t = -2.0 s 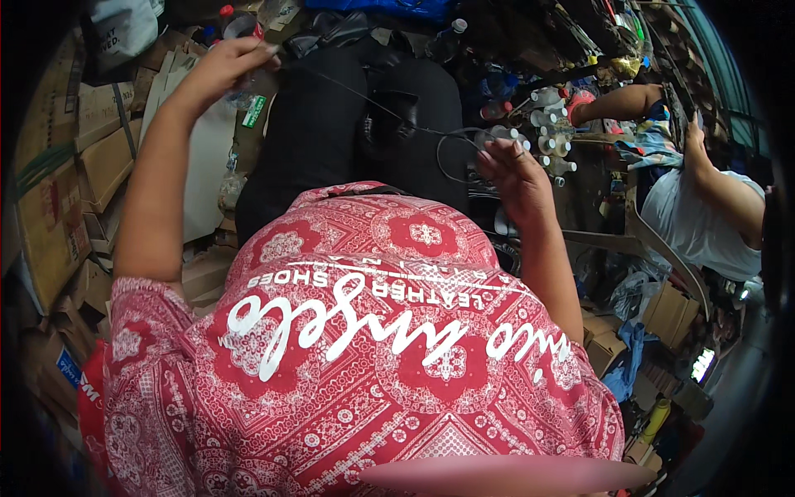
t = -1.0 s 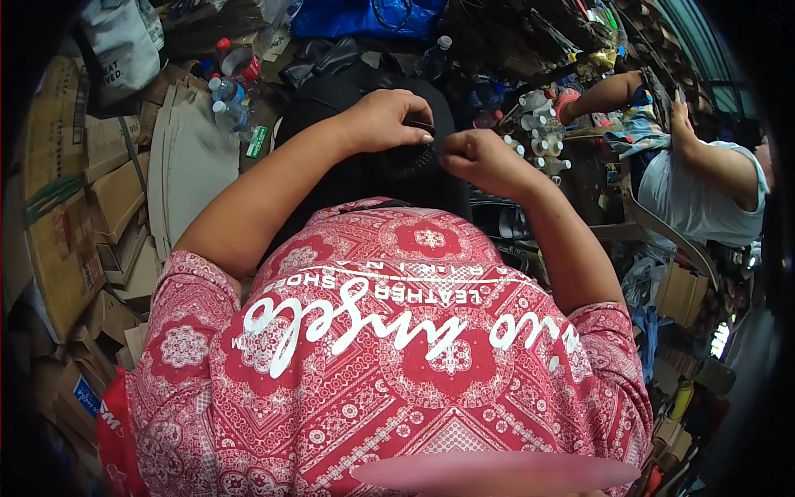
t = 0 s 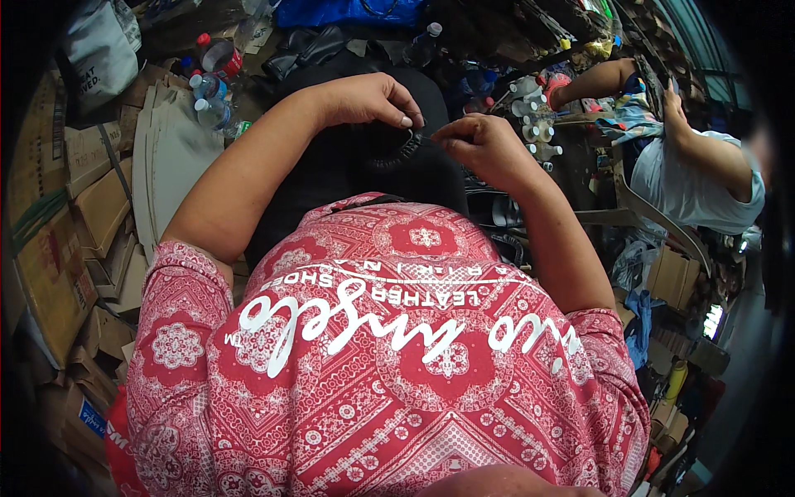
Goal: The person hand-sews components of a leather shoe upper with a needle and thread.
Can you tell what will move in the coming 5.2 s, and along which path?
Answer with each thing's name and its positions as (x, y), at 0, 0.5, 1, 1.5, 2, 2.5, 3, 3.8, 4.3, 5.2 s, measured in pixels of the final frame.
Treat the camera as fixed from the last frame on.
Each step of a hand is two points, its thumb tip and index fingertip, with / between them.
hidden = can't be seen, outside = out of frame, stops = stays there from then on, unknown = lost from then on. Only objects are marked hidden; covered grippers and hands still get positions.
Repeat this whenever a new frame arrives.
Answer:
black sewing thread: hidden hidden hidden hidden (440, 150) hidden hidden hidden hidden (413, 138)
left hand: (408, 127)/(419, 125) (413, 127)/(421, 126) (414, 129)/(422, 128) (415, 129)/(424, 128) (413, 133)/(425, 130) (408, 139)/(424, 132) (368, 138)/(388, 127) (381, 135)/(397, 130) (389, 141)/(402, 136) (398, 144)/(400, 137)
right hand: (450, 144)/(440, 137) (444, 146)/(436, 138) (444, 156)/(437, 146) (441, 142)/(437, 140) (448, 148)/(433, 140) (433, 157)/(427, 145) (437, 159)/(427, 148) (442, 150)/(425, 143) (438, 154)/(423, 143) (422, 149)/(418, 141)

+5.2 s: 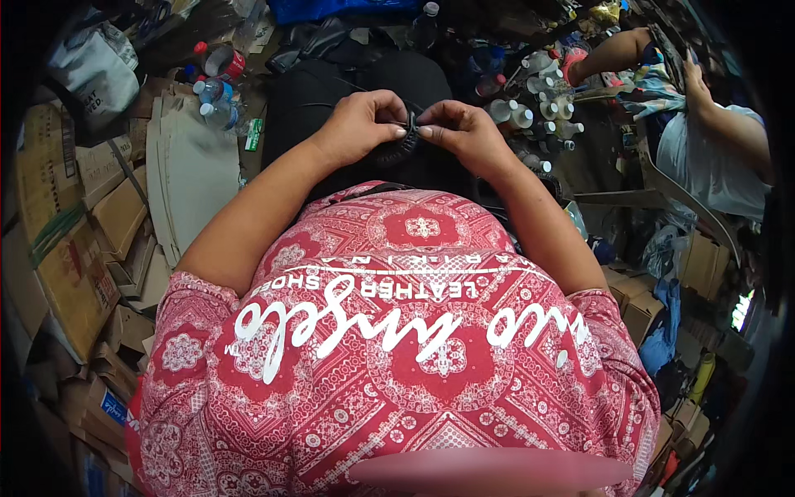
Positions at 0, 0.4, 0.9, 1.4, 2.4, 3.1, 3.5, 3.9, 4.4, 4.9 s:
black leather shoe upper: (396, 142) (390, 135) (393, 139) (389, 131) (355, 113) (371, 131) (371, 131) (371, 131) (379, 135) (381, 139)
black sewing thread: (414, 122) (413, 123) (434, 132) (422, 121) (398, 115) (399, 118) (365, 113) (412, 112) hidden hidden
steel sewing needle: (415, 127) (390, 123) hidden hidden hidden hidden hidden hidden hidden hidden
steel sewing needle: (405, 127) (432, 124) hidden hidden hidden hidden hidden (469, 117) (413, 114) (410, 122)
left hand: (398, 130)/(400, 122) (371, 125)/(373, 117) (389, 126)/(393, 119) (382, 124)/(384, 117) (275, 115)/(276, 115) (334, 103)/(340, 121) (52, 181)/(53, 173) (351, 108)/(370, 86) (399, 116)/(400, 111) (397, 124)/(411, 117)
right hand: (424, 133)/(420, 124) (444, 129)/(446, 127) (468, 154)/(473, 150) (441, 126)/(444, 118) (501, 134)/(496, 130) (582, 88)/(557, 101) (632, 188)/(636, 185) (486, 129)/(474, 112) (433, 117)/(424, 110) (427, 139)/(421, 127)

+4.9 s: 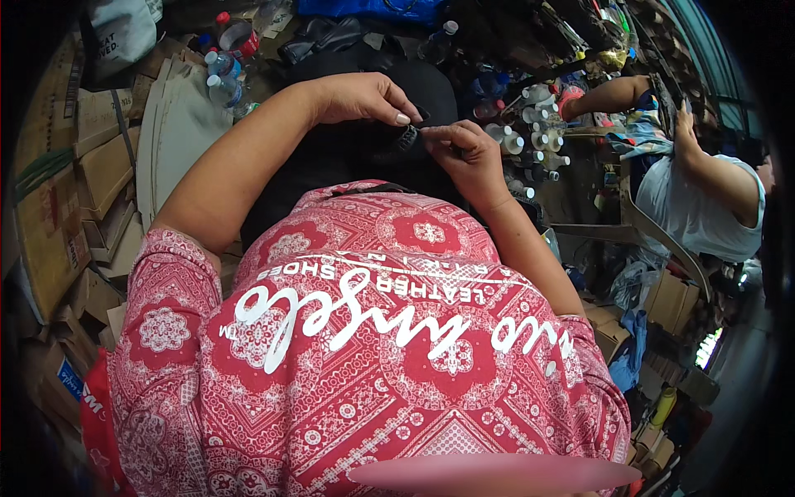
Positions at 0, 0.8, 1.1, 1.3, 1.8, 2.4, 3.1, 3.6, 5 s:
black leather shoe upper: (394, 138) (388, 142) (395, 127) (395, 127) (395, 127) (395, 127) (407, 117) (402, 64) (397, 116)
black sewing thread: hidden hidden (416, 129) (402, 119) (415, 124) (412, 121) (415, 90) (418, 94) hidden
steel sewing needle: (417, 128) (445, 116) (454, 112) (460, 109) (509, 104) hidden hidden hidden hidden
left hand: (407, 128)/(418, 124) (405, 130)/(415, 118) (360, 136)/(367, 113) (317, 78)/(317, 69) (343, 38)/(340, 65) (204, 88)/(218, 81) (396, 161)/(402, 130) (383, 124)/(389, 106) (413, 100)/(411, 91)
right hand: (431, 147)/(428, 134) (420, 143)/(418, 135) (430, 145)/(434, 136) (459, 102)/(465, 109) (511, 114)/(505, 145) (528, 159)/(533, 143) (442, 122)/(444, 110) (440, 111)/(446, 112) (421, 117)/(427, 127)

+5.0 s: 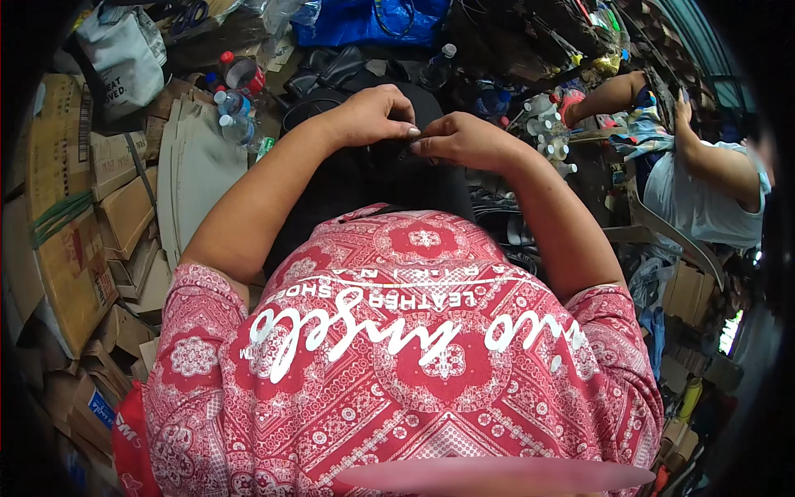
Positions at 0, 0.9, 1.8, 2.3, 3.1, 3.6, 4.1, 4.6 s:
black leather shoe upper: (393, 152) (395, 154) (400, 158) (400, 161) (401, 164) (410, 165) (410, 164) (402, 163)
left hand: (409, 132)/(406, 123) (412, 138)/(416, 138) (409, 141)/(424, 140) (416, 144)/(426, 142) (417, 145)/(428, 143) (422, 154)/(438, 148) (421, 149)/(432, 142) (402, 124)/(414, 115)
right hand: (416, 149)/(424, 157) (462, 157)/(454, 154) (445, 164)/(435, 153) (453, 167)/(441, 155) (440, 169)/(444, 169) (458, 161)/(446, 156) (458, 158)/(445, 153) (444, 162)/(437, 152)

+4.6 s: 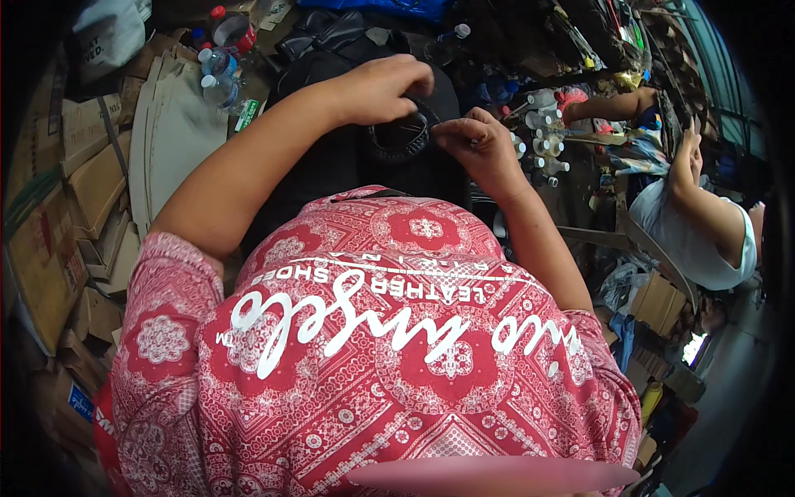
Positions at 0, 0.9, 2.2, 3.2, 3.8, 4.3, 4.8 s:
black leather shoe upper: (400, 137) (401, 134) (393, 132) (399, 124) (401, 123) (391, 111) (391, 111)
black sewing thread: hidden (412, 105) (407, 118) (421, 125) (434, 118) (418, 121) (437, 104)
steel sewing needle: hidden (411, 125) (396, 118) (439, 123) hidden hidden hidden
steel sewing needle: (430, 130) (427, 129) (418, 120) (397, 117) hidden hidden outside
left hand: (406, 96)/(420, 88) (384, 121)/(401, 115) (380, 123)/(393, 109) (385, 118)/(386, 113) (395, 118)/(397, 112) (281, 95)/(288, 91) outside
right hand: (444, 141)/(438, 130) (449, 139)/(433, 130) (432, 134)/(423, 119) (437, 132)/(440, 130) (463, 116)/(465, 113) (469, 140)/(463, 135) (532, 63)/(515, 65)

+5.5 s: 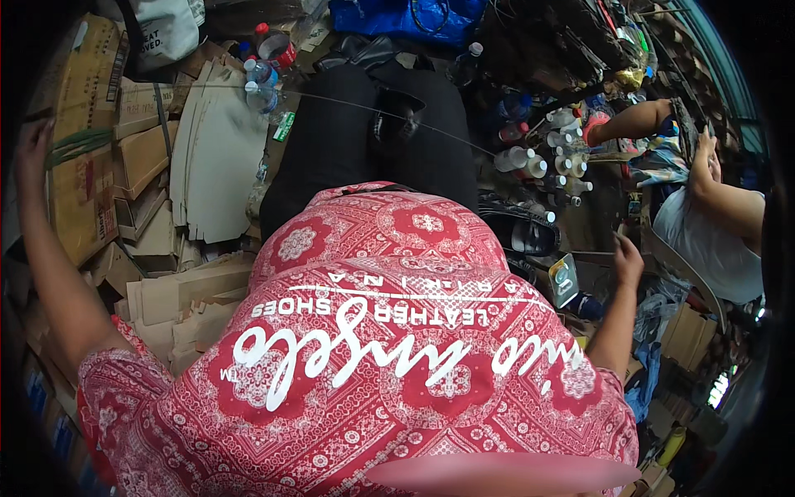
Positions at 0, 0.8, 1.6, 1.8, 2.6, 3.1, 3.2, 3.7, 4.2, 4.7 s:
black leather shoe upper: (396, 122) (394, 132) (397, 143) (396, 148) (400, 157) (403, 152) (402, 151) (396, 136) stops
black sewing thread: (395, 116) hidden hidden hidden hidden hidden hidden (438, 138) (434, 119) (405, 133)
right hand: (607, 232)/(607, 223) (447, 136)/(441, 126) (433, 154)/(431, 141) (436, 161)/(431, 147) (450, 156)/(440, 151) (450, 152)/(447, 142) (446, 149)/(445, 139) (473, 115)/(461, 115) (505, 98)/(486, 99) (504, 124)/(488, 151)

